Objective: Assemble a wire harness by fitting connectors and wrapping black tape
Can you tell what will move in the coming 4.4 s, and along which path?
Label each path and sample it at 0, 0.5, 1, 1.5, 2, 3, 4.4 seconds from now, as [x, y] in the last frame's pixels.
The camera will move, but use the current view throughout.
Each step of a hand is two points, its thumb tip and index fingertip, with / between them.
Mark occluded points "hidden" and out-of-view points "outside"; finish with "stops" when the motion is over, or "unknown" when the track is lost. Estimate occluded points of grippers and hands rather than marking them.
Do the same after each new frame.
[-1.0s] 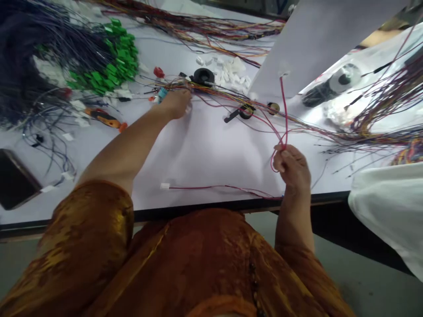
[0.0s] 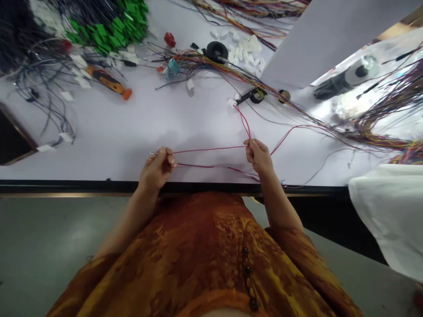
branched red wire with white connectors: [250, 145] [237, 145] [243, 149] [241, 152] [250, 153] stops
dark red wire with single white connector: [223, 166] [223, 166] [196, 162] [194, 163] [215, 168] [226, 165] [226, 165]
multicolored wire harness bundle: [264, 87] [264, 87] [264, 87] [264, 87] [264, 87] [264, 87] [256, 87]
thin black wires: hidden hidden hidden hidden hidden [259, 53] [255, 70]
left hand: [166, 144]/[171, 152] [182, 143]/[186, 149] [170, 161]/[169, 157] [158, 154]/[159, 149] [169, 165]/[170, 163] [221, 135]/[221, 134] [245, 83]/[239, 84]
right hand: [249, 137]/[245, 143] [222, 148]/[221, 135] [175, 154]/[181, 155] [172, 155]/[176, 159] [183, 129]/[180, 126] [278, 65]/[272, 67] [255, 123]/[252, 124]

